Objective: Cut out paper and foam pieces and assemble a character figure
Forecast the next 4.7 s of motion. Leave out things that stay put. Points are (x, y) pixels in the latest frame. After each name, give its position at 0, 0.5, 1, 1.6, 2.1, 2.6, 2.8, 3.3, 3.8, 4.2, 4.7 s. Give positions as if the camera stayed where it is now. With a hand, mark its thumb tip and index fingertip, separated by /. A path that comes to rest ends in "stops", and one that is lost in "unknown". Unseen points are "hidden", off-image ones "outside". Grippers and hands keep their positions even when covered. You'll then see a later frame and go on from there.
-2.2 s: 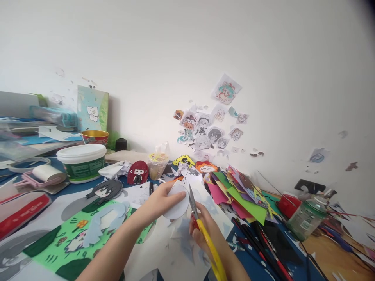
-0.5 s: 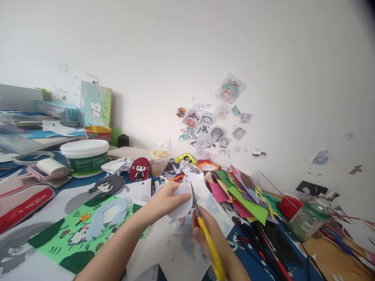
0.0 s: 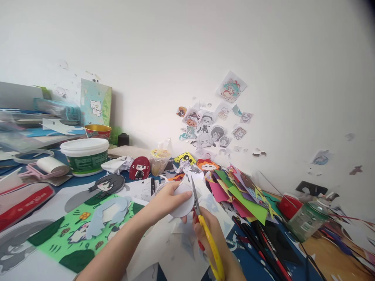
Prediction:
rounded grey-white paper template: (183, 201) (181, 203) (178, 208) (176, 207) (176, 210) (174, 214) (175, 210) (185, 187) stops
left hand: (195, 192)/(191, 199) (194, 194)/(192, 199) (193, 198)/(189, 204) (192, 198)/(186, 206) (191, 199)/(188, 210) (189, 204)/(182, 210) (188, 200)/(181, 204) (199, 191)/(197, 202) (196, 190)/(183, 209) (196, 190)/(184, 208) (199, 192)/(186, 206)
right hand: (196, 221)/(187, 223) (194, 221)/(187, 217) (191, 224)/(183, 214) (191, 225)/(186, 217) (191, 224)/(186, 217) (189, 228)/(185, 214) (189, 224)/(187, 214) (197, 210)/(192, 210) (198, 217)/(190, 216) (198, 213)/(193, 216) (198, 215)/(193, 219)

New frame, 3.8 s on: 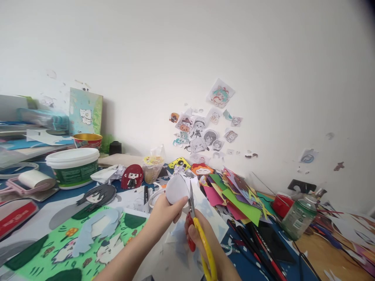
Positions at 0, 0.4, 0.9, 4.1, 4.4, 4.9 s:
scissors with yellow and red handles: (195, 220) (196, 221) (196, 220) (204, 218) (208, 214) (212, 213)
rounded grey-white paper template: (177, 190) (176, 190) (178, 191) (185, 200) (184, 197) hidden
left hand: (188, 196)/(176, 216) (188, 196)/(176, 215) (191, 198)/(179, 213) (194, 204)/(189, 214) (194, 200)/(196, 212) (180, 209)/(186, 199)
right hand: (190, 224)/(184, 223) (190, 219)/(186, 223) (190, 221)/(186, 226) (197, 215)/(190, 218) (197, 210)/(195, 205) (197, 210)/(201, 197)

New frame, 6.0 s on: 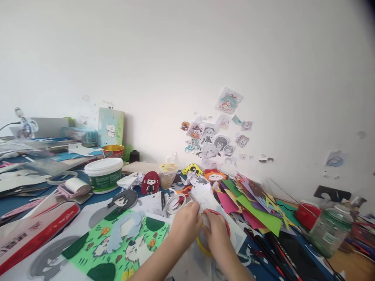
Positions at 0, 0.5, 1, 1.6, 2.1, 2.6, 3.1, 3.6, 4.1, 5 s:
white foam oval: (200, 209) (206, 211) (209, 206) (219, 208) (217, 204) (214, 208) (211, 209) (210, 210) (209, 211) (207, 211)
rounded grey-white paper template: hidden (202, 210) (206, 205) (182, 190) hidden hidden hidden hidden hidden hidden
light blue arched hair cutout: (132, 220) (132, 220) (132, 220) (132, 220) (132, 220) (132, 220) (132, 220) (132, 218) (133, 223) (135, 212)
left hand: (194, 214)/(197, 217) (209, 227)/(201, 220) (207, 212)/(205, 216) (185, 193)/(184, 198) (170, 203)/(171, 209) (131, 218)/(123, 220) (135, 222)/(129, 216) (134, 202)/(135, 206) (137, 211)/(139, 212) (133, 200)/(139, 199)
right hand: (208, 225)/(204, 211) (210, 211)/(206, 210) (212, 211)/(209, 206) (224, 206)/(223, 208) (222, 208)/(220, 214) (219, 211)/(219, 219) (215, 212)/(216, 219) (214, 213)/(217, 223) (213, 214)/(215, 223) (211, 216)/(215, 226)

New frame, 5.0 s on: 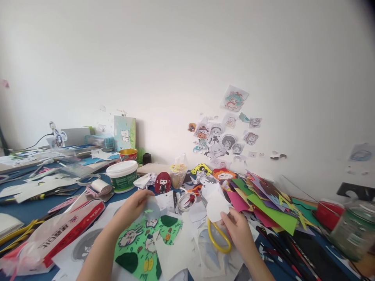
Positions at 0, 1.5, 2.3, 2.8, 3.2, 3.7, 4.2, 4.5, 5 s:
white foam oval: (217, 208) (206, 213) stops
left hand: (149, 197)/(155, 196) (201, 206)/(202, 210) (203, 207)/(202, 212) (202, 209)/(202, 202) (204, 213)/(204, 204) (204, 212)/(203, 203) (205, 211)/(202, 206) (206, 211)/(202, 206) (208, 222)/(204, 209)
right hand: (221, 212)/(226, 222) (215, 216)/(216, 217) (216, 219)/(213, 211) (217, 217)/(211, 208) (219, 215)/(213, 206) (220, 213)/(213, 205) (217, 217)/(212, 206) (216, 220)/(212, 206) (216, 222)/(213, 205)

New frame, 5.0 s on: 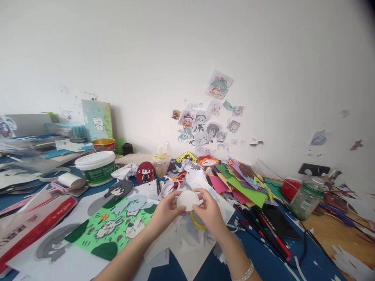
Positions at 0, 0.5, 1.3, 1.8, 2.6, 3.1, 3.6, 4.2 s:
white foam oval: (188, 200) (190, 204) (190, 204) (190, 205) (189, 205) (189, 207) (189, 208) (193, 201)
light blue arched hair cutout: (136, 202) (137, 202) (137, 203) (137, 203) (138, 197) (143, 209) (141, 218) (141, 218)
light blue curved hair cutout: (120, 207) hidden hidden hidden hidden hidden hidden (185, 199)
left hand: (189, 207)/(186, 195) (146, 190)/(147, 189) (131, 200)/(134, 196) (131, 202)/(134, 199) (141, 191)/(135, 193) (142, 195)/(142, 199) unknown
right hand: (196, 205)/(194, 191) (197, 203)/(194, 195) (197, 203)/(194, 194) (197, 203)/(193, 195) (196, 204)/(193, 196) (196, 206)/(192, 198) (196, 206)/(191, 198) (197, 201)/(195, 193)

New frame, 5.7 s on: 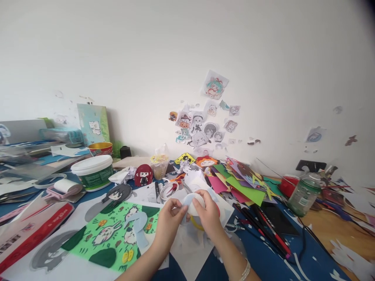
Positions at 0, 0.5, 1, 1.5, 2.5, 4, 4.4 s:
white foam oval: (195, 205) (196, 204) (197, 204) (195, 209) (131, 177) (165, 191) hidden
light blue arched hair cutout: (139, 223) (139, 223) (139, 223) (139, 223) (137, 228) (169, 201) (177, 200)
light blue curved hair cutout: (187, 201) (188, 200) (188, 200) (187, 207) (124, 187) (156, 196) hidden
left hand: (188, 204)/(179, 207) (189, 203)/(183, 211) (190, 205)/(185, 212) (190, 203)/(187, 211) (124, 178)/(128, 185) (160, 188)/(159, 195) unknown
right hand: (196, 199)/(195, 194) (198, 196)/(198, 193) (196, 197)/(197, 196) (192, 203)/(193, 202) (137, 250)/(144, 235) (176, 191)/(177, 191) (181, 189)/(181, 189)

